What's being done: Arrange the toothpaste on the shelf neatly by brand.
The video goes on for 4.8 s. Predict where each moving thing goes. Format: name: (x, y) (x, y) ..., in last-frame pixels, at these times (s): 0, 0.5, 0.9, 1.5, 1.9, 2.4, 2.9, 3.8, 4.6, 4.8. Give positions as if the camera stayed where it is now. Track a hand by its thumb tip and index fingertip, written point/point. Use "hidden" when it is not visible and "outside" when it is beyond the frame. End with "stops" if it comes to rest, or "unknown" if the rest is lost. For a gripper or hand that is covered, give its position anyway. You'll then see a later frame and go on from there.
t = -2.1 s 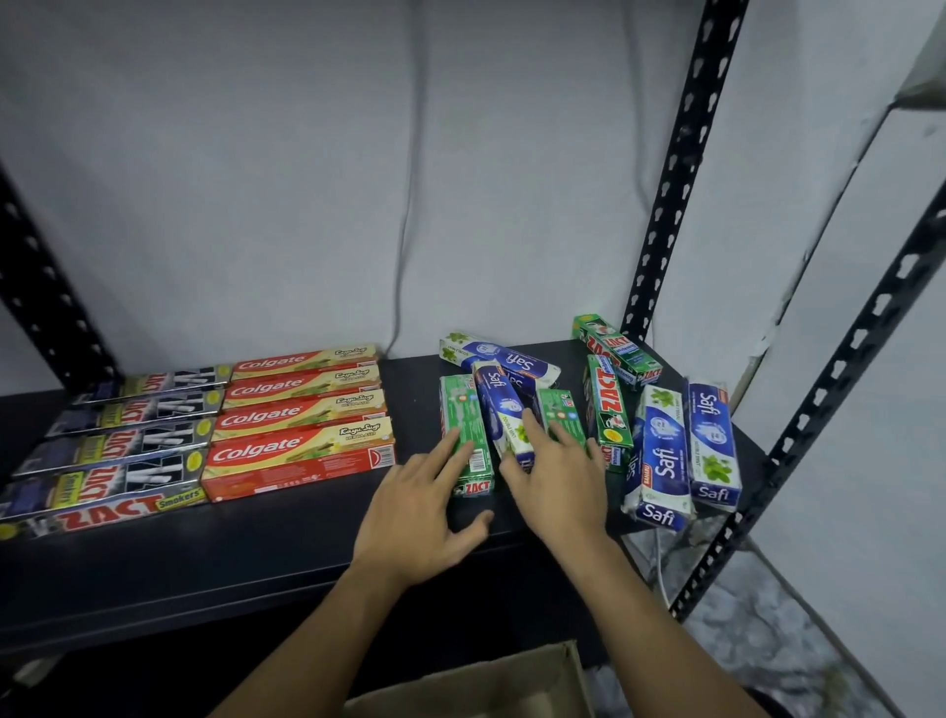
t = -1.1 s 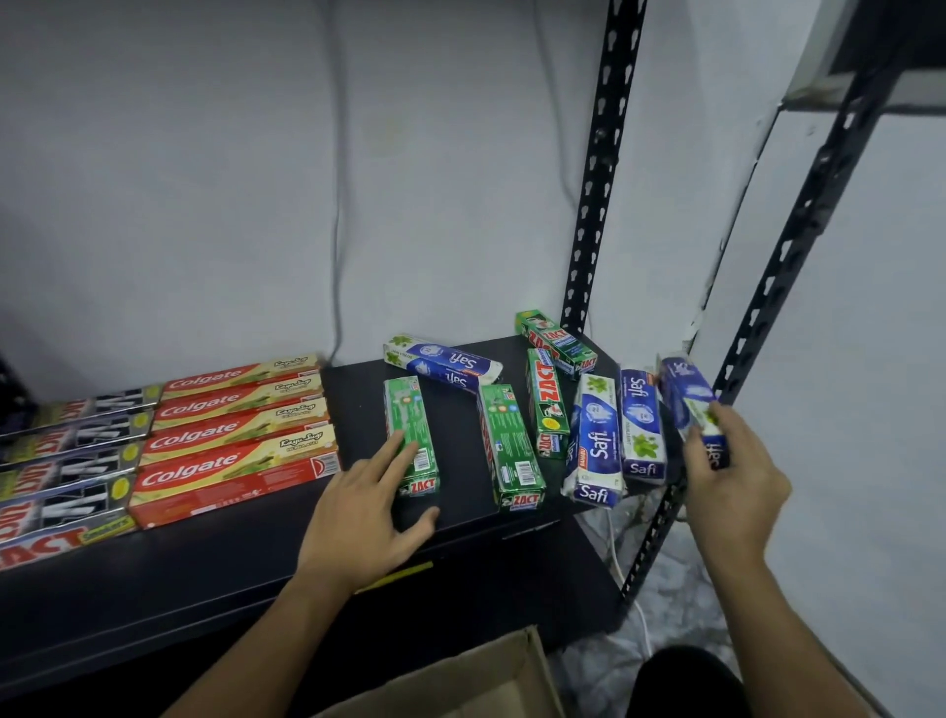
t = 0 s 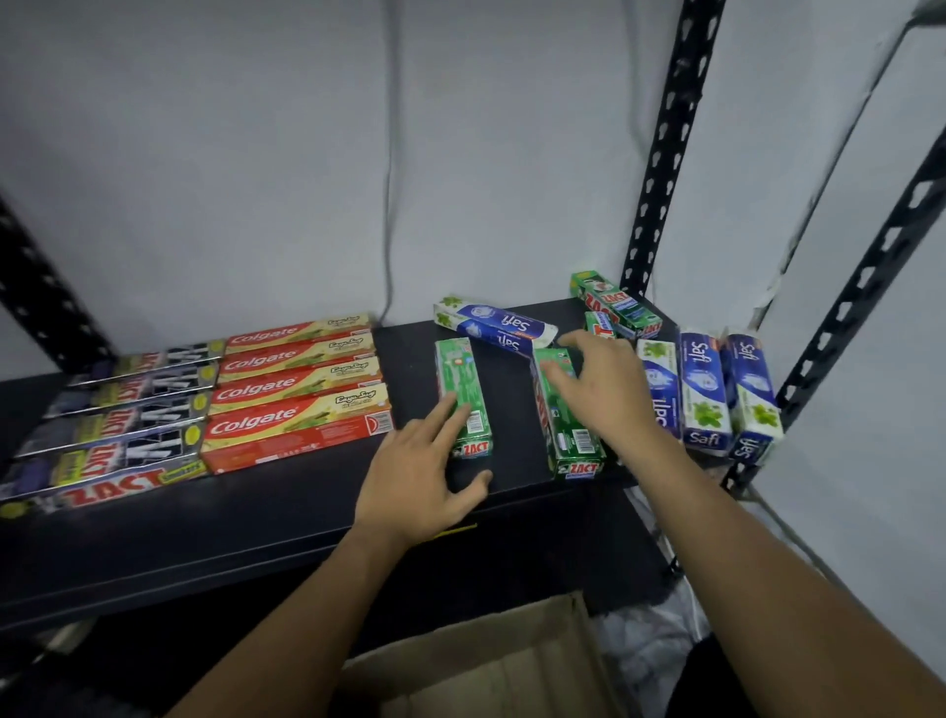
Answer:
blue and white Safi toothpaste box: (495, 326) (490, 323) (519, 296) (728, 360) (716, 363) (727, 369) stops
green Zact toothpaste box: (463, 395) (463, 395) (463, 395) (463, 395) (463, 395) (463, 395) (463, 395) (436, 433) (451, 446) (447, 453)
green Zact toothpaste box: (566, 415) (566, 415) (566, 415) (566, 415) (566, 415) (566, 415) (566, 415) (575, 383) stops
left hand: (489, 469)/(467, 399) (485, 469)/(463, 400) (484, 469)/(463, 401) (487, 468)/(463, 401) (488, 469)/(466, 400) (488, 469)/(468, 401) (490, 466)/(472, 400) (393, 457)/(393, 458) (407, 472)/(413, 455) (414, 476)/(420, 464)
right hand: (545, 359)/(562, 343) (500, 343)/(520, 318) (537, 306)/(548, 280) (754, 380)/(774, 356) (739, 385)/(763, 358) (597, 417)/(603, 378) (561, 415)/(561, 377) (558, 414)/(556, 380) (528, 438)/(522, 401) (468, 488)/(459, 455)

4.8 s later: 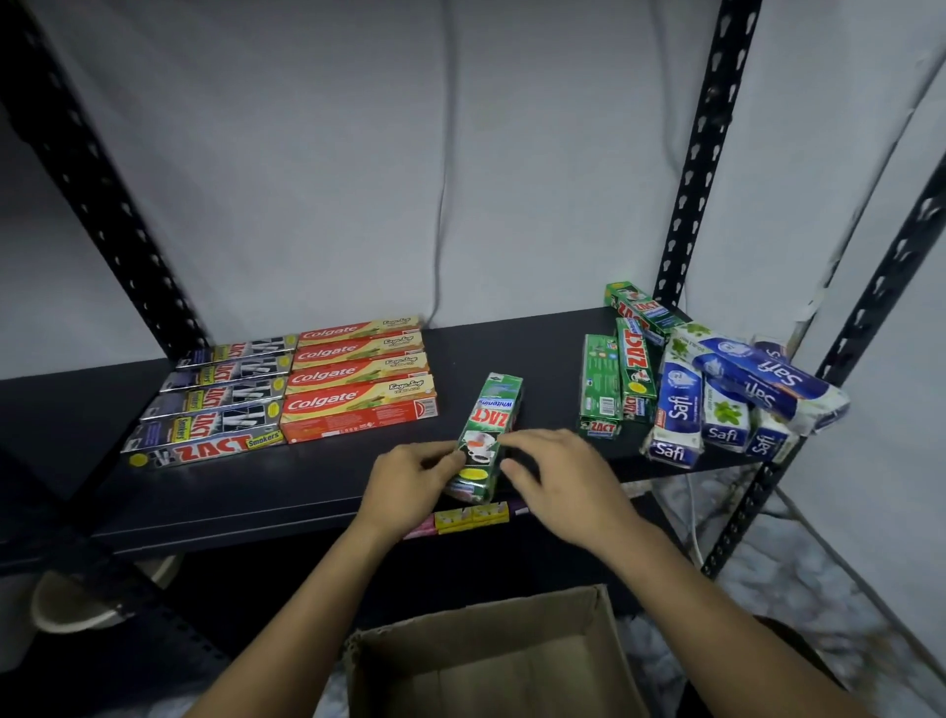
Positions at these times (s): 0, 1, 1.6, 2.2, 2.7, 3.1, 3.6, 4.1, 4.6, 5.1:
green Zact toothpaste box: (485, 435) (492, 368) (485, 344) (484, 337) (469, 325) stops
left hand: (456, 450)/(461, 442) (413, 418)/(380, 379) stops
right hand: (502, 460)/(495, 434) (496, 398)/(510, 374) (519, 358)/(509, 340) (477, 345)/(509, 318) (472, 330)/(496, 306) (470, 326)/(492, 303) (476, 326)/(493, 301) (480, 329)/(493, 302) (485, 339)/(531, 303) (470, 410)/(490, 377)

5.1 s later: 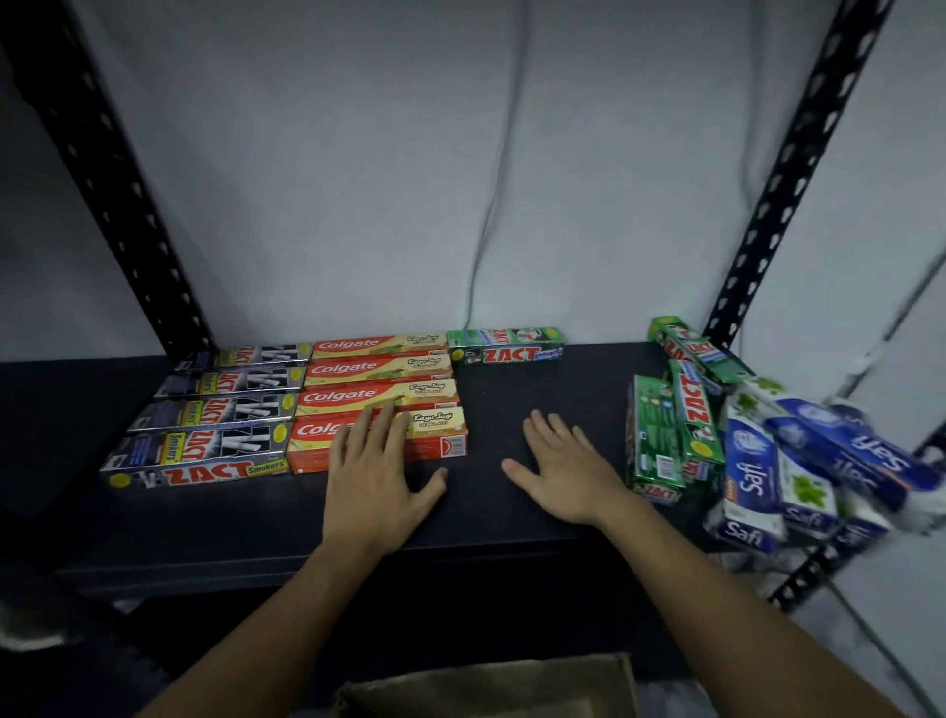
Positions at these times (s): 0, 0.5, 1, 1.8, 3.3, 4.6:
green Zact toothpaste box: (655, 437) (655, 437) (659, 440) (635, 445) (610, 447) (527, 377)
left hand: (448, 463)/(405, 410) (584, 507)/(564, 445) (591, 508)/(560, 442) (587, 505)/(554, 444) (541, 497)/(524, 442) (460, 463)/(418, 402)
right hand: (506, 455)/(527, 416) (652, 467)/(653, 425) (666, 495)/(665, 482) (633, 481)/(652, 481) (607, 495)/(637, 478) (548, 390)/(554, 362)

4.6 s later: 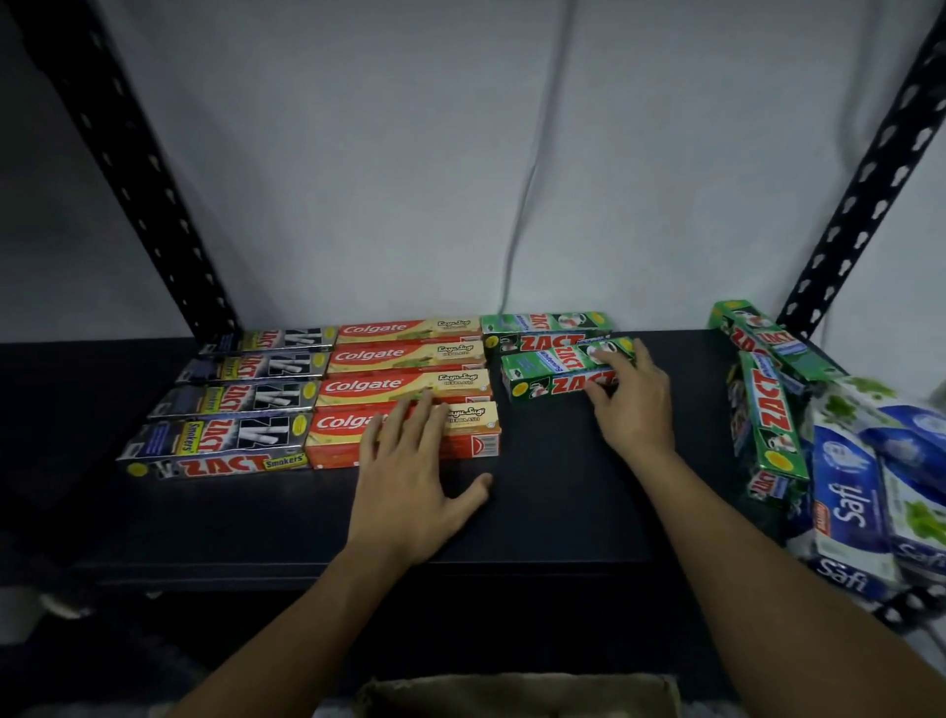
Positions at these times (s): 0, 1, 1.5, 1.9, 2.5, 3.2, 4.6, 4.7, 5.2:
green Zact toothpaste box: (568, 369) (548, 355) stops
green Zact toothpaste box: (769, 422) (769, 422) (769, 422) (769, 422) (769, 422) (741, 426) (634, 481) (631, 478) (613, 439)
left hand: (491, 467)/(445, 395) (492, 467)/(445, 398) (490, 467)/(445, 401) (490, 466)/(443, 399) (491, 474)/(448, 411) (497, 484)/(459, 418) stops
right hand: (591, 384)/(599, 352) (572, 369)/(594, 342) (573, 369)/(596, 346) (581, 374)/(603, 351) (643, 517)/(652, 478) (743, 486)/(771, 459) (625, 546)/(586, 485) (632, 539)/(583, 473) (603, 467)/(637, 406)

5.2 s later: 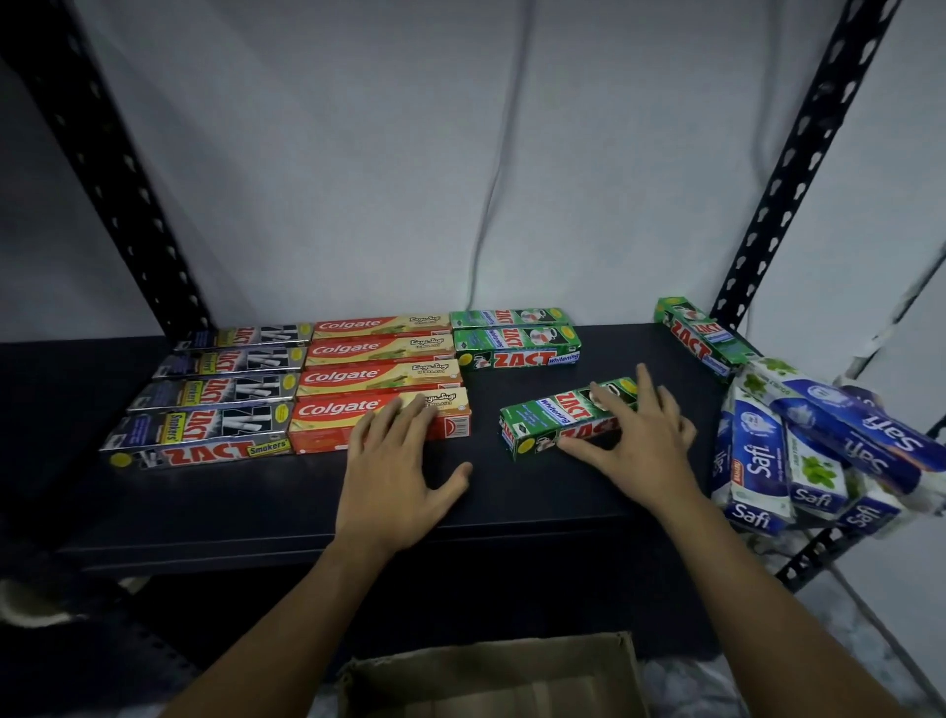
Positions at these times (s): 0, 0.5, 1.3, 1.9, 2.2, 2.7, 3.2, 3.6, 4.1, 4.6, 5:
green Zact toothpaste box: (569, 416) (548, 382) (530, 372) stops
green Zact toothpaste box: (707, 336) (707, 336) (707, 336) (707, 336) (707, 336) (707, 336) (685, 328) (672, 338) (654, 379) (622, 434) (598, 451)
right hand: (561, 440)/(590, 388) (546, 399)/(580, 363) (544, 389)/(578, 350) (544, 382)/(578, 350) (545, 384)/(578, 350) (591, 356)/(617, 339) (672, 353)/(701, 333) (671, 359)/(673, 337) (639, 402)/(664, 384) (603, 442)/(622, 434) (625, 482)/(604, 448)

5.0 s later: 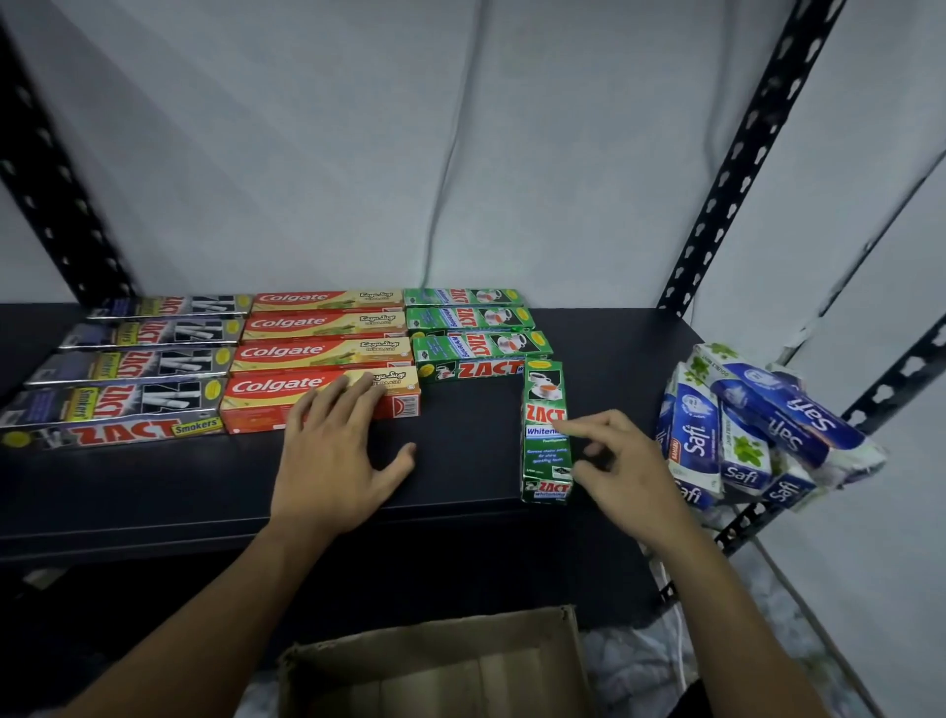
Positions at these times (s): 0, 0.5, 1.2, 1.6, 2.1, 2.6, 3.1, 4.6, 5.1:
blue and white Safi toothpaste box: (785, 413) (785, 413) (785, 413) (785, 413) (785, 413) (785, 413) (785, 413) (782, 401) (698, 384)
blue and white Safi toothpaste box: (693, 437) (693, 437) (693, 437) (693, 437) (693, 437) (693, 437) (693, 437) (696, 424) (606, 438)
green Zact toothpaste box: (545, 431) (506, 428) (519, 409) (501, 389) (492, 384) (491, 384) (491, 384) (508, 388) (508, 388)
left hand: (414, 438)/(379, 386) (413, 439)/(379, 386) (413, 438)/(381, 382) (413, 437)/(381, 382) (409, 433)/(379, 382) (406, 432)/(374, 382) (407, 434)/(374, 382) (712, 478)/(688, 430) (568, 483)/(567, 419)
right hand: (571, 461)/(551, 428) (508, 475)/(517, 393) (519, 428)/(541, 372) (498, 407)/(537, 360) (494, 402)/(542, 352) (491, 403)/(544, 352) (492, 402)/(543, 353) (784, 437)/(822, 408) (708, 396)/(732, 376)

